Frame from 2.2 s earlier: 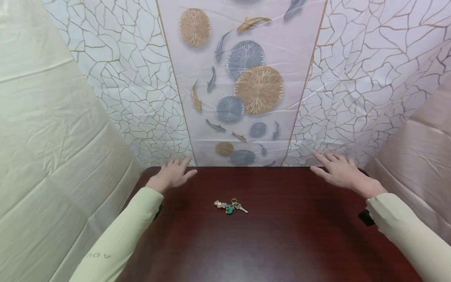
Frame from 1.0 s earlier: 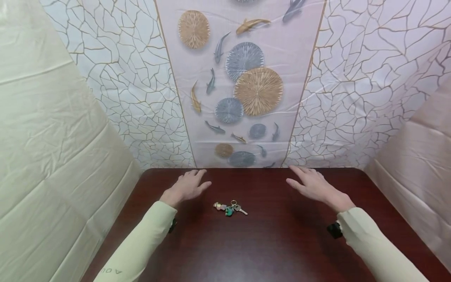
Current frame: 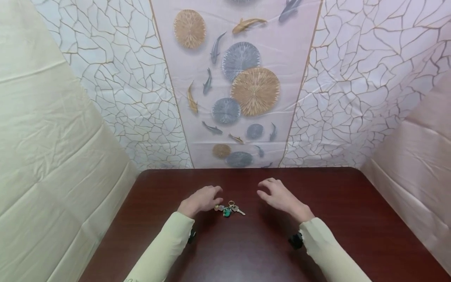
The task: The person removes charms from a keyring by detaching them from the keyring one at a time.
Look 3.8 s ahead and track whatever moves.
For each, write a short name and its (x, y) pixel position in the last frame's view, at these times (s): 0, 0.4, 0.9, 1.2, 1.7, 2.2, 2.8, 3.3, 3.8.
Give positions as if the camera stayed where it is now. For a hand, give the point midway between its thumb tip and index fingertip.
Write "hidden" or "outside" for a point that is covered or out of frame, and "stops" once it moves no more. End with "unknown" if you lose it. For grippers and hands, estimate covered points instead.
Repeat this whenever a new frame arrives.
keyring with key and green charm: (232, 209) (232, 209) (232, 209) (231, 209) (232, 208) (231, 208) (234, 211) (240, 205) (245, 202)
left hand: (227, 195) (233, 197) (234, 202) (235, 204) (233, 209) (234, 211) (235, 212) (241, 203) (246, 199)
right hand: (262, 189) (251, 200) (239, 210) (237, 211) (236, 211) (238, 209) (241, 207) (245, 199) (251, 196)

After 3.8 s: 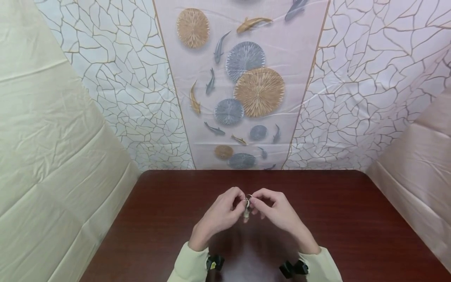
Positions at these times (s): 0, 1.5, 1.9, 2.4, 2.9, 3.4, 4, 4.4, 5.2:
keyring with key and green charm: (248, 206) (258, 206) (257, 208) (255, 210) (255, 211) (249, 212) (244, 214) stops
left hand: (249, 202) (262, 200) (261, 202) (258, 203) (255, 203) (250, 201) (246, 204) (249, 199) (245, 204)
right hand: (255, 200) (268, 205) (266, 208) (266, 208) (264, 208) (257, 213) (251, 215) (254, 216) (250, 218)

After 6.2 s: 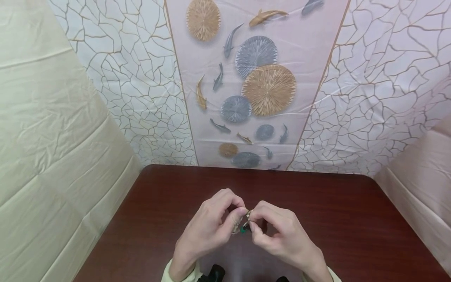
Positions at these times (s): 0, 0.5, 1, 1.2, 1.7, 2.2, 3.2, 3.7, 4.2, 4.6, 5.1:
keyring with key and green charm: (247, 222) (250, 221) (249, 221) (250, 219) (254, 213) (259, 213) (259, 214) (261, 221) (264, 218) (264, 219) (267, 216)
pale cartoon figurine charm: (236, 229) (240, 228) (241, 229) (243, 229) (248, 227) (253, 225) (253, 227) (254, 225) (256, 226) (258, 226) (260, 227)
left hand: (248, 211) (252, 209) (252, 208) (253, 208) (257, 207) (260, 206) (261, 211) (265, 211) (265, 211) (266, 211) (269, 213)
right hand: (256, 225) (259, 222) (259, 220) (260, 218) (263, 213) (262, 211) (264, 207) (268, 207) (272, 206) (271, 208) (275, 205)

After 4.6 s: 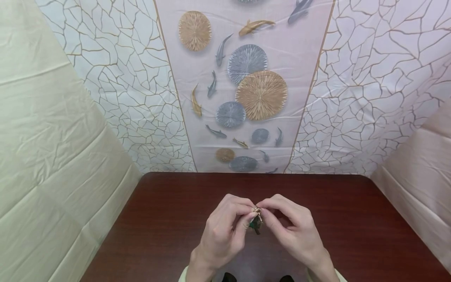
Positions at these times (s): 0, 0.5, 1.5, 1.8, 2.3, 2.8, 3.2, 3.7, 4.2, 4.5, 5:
right hand: (263, 209) (267, 205) (261, 207) (263, 207) (262, 204) (266, 205) (263, 201) (262, 202) (266, 203) (264, 203) (270, 201)

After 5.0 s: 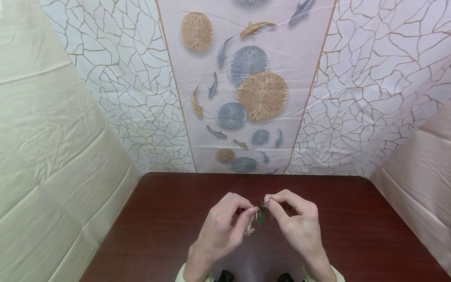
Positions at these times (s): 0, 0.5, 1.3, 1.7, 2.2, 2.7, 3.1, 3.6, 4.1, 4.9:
keyring with key and green charm: (262, 212) (265, 207) (272, 205) (270, 202) (267, 204) (264, 205) (264, 205) (263, 205) (261, 206) (259, 212)
pale cartoon figurine charm: (249, 226) (246, 220) (208, 218) (200, 217) (196, 224) stops
left hand: (258, 209) (248, 201) (215, 201) (207, 203) (205, 209) (206, 212) (205, 213) (205, 207) (215, 200) (238, 210)
right hand: (271, 202) (273, 198) (278, 194) (277, 192) (274, 193) (271, 194) (270, 194) (269, 195) (266, 196) (264, 201)

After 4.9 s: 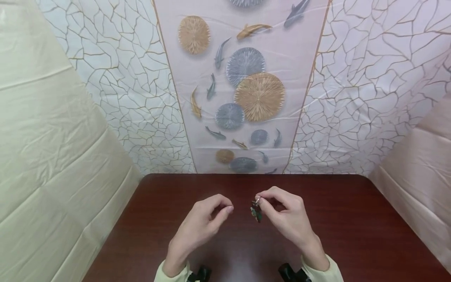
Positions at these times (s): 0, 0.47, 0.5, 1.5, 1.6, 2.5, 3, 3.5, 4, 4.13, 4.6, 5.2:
keyring with key and green charm: (256, 210) (257, 213) (257, 213) (256, 218) (256, 218) (252, 219) (252, 222) (253, 221) (247, 216) (247, 216) (249, 215) (253, 213)
left hand: (237, 208) (254, 210) (255, 210) (261, 219) (260, 218) (258, 211) (257, 216) (258, 216) (252, 212) (252, 212) (253, 211) (256, 210)
right hand: (262, 199) (262, 201) (262, 201) (261, 204) (262, 205) (261, 209) (260, 212) (260, 213) (258, 218) (258, 219) (259, 220) (264, 218)

